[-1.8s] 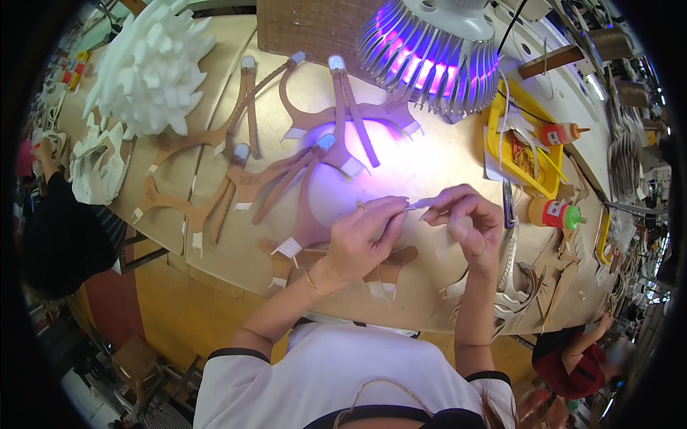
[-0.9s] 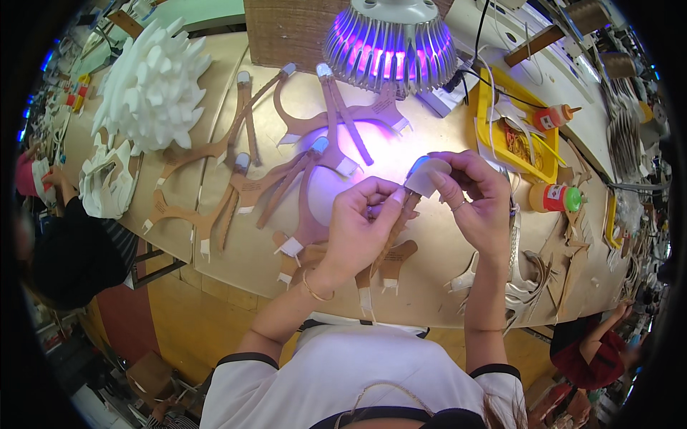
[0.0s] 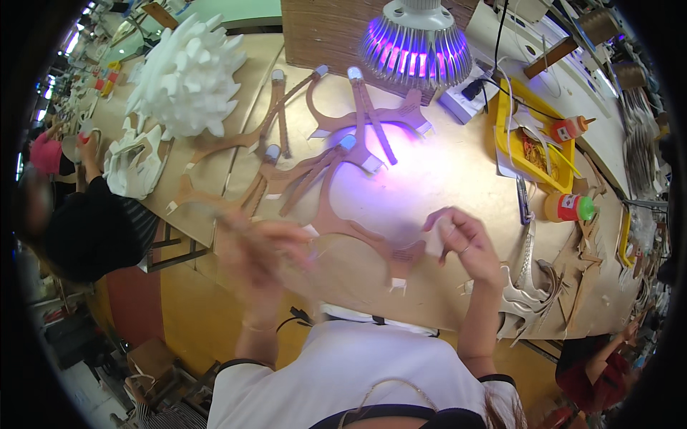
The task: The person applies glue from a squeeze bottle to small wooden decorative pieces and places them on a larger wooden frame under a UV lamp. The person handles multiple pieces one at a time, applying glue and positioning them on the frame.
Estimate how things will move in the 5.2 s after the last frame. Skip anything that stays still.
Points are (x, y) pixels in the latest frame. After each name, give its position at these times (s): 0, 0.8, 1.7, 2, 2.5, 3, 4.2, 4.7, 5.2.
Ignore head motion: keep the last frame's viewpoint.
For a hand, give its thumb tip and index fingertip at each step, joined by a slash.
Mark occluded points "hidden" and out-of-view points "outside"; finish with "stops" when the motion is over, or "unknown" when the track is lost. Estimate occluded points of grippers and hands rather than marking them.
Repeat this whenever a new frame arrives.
tan sandal upper with silver braided strap: (263, 255) (394, 372) (458, 330) (483, 310) hidden hidden hidden hidden hidden
small beige patch: (437, 238) hidden (506, 346) (534, 328) hidden hidden hidden hidden hidden
tan sandal upper with white tabs: (335, 223) (335, 223) (335, 223) (342, 220) (384, 269) (532, 252) (506, 174) (507, 186) (493, 184)
left hand: (220, 246)/(256, 212) (348, 287)/(335, 291) (323, 185)/(305, 172) (317, 169)/(309, 160) (391, 228)/(382, 220) (602, 205)/(592, 197) (515, 113)/(513, 109) (511, 142)/(511, 122) (534, 182)/(525, 180)
right hand: (443, 224)/(432, 231) (398, 368)/(398, 352) (513, 333)/(502, 331) (543, 317)/(531, 315) (531, 236)/(524, 235) (534, 236)/(528, 226) (564, 247)/(559, 222) (567, 250)/(563, 219) (569, 260)/(565, 221)

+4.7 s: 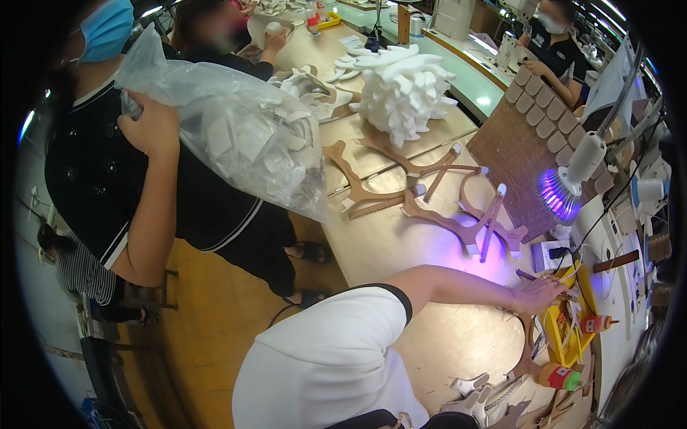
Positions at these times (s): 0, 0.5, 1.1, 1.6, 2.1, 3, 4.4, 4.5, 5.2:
tan sandal upper with silver braided strap: hidden hidden (466, 289) (478, 283) (473, 271) (470, 293) (453, 305) (451, 301) (476, 298)
small beige patch: hidden hidden (475, 309) (484, 295) (508, 279) (472, 258) (455, 258) stops
tan sandal upper with white tabs: (528, 338) (530, 316) stops
left hand: (553, 307)/(563, 293) (556, 331)/(550, 329) (418, 295)/(440, 295) (485, 278)/(496, 276) (482, 276)/(489, 264) (472, 259)/(471, 259) (452, 265)/(461, 257) (450, 264)/(459, 257) (443, 260)/(452, 245)
right hand: (549, 389)/(557, 370) (547, 395)/(559, 371) (487, 311)/(480, 310) (493, 291)/(486, 293) (515, 278)/(510, 277) (459, 283)/(457, 274) (442, 311)/(457, 308) (438, 308)/(454, 304) (475, 298)/(474, 289)

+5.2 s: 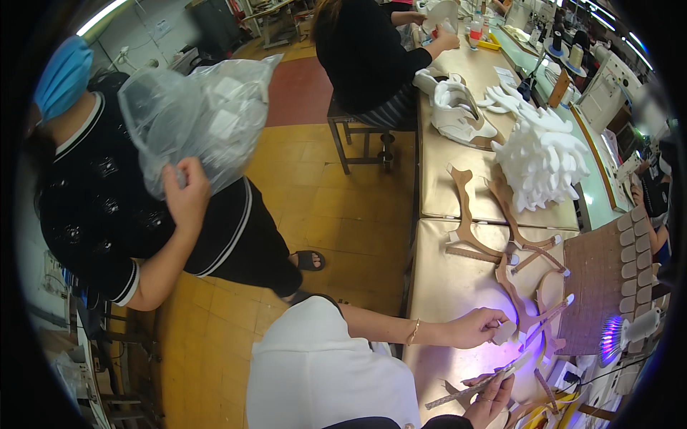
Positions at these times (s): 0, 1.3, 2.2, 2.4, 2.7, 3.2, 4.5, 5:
tan sandal upper with silver braided strap: (496, 378) outside (495, 422) (501, 421) (499, 421) (496, 420) (495, 416) (500, 419)
small beige patch: (505, 332) (497, 367) (539, 286) (542, 273) (544, 251) (546, 208) (555, 155) (569, 218)
left hand: (496, 333)/(510, 325) (489, 367)/(502, 364) (524, 309)/(532, 306) (548, 231)/(551, 223) (538, 205)/(537, 192) (545, 207)/(543, 196) (556, 155)/(545, 144) (575, 223)/(568, 216)
right hand: (497, 378)/(499, 369) outside/(497, 428) outside/(495, 421) outside/(497, 420) outside/(496, 419) (501, 428)/(496, 419) (492, 423)/(499, 412) outside/(506, 417)

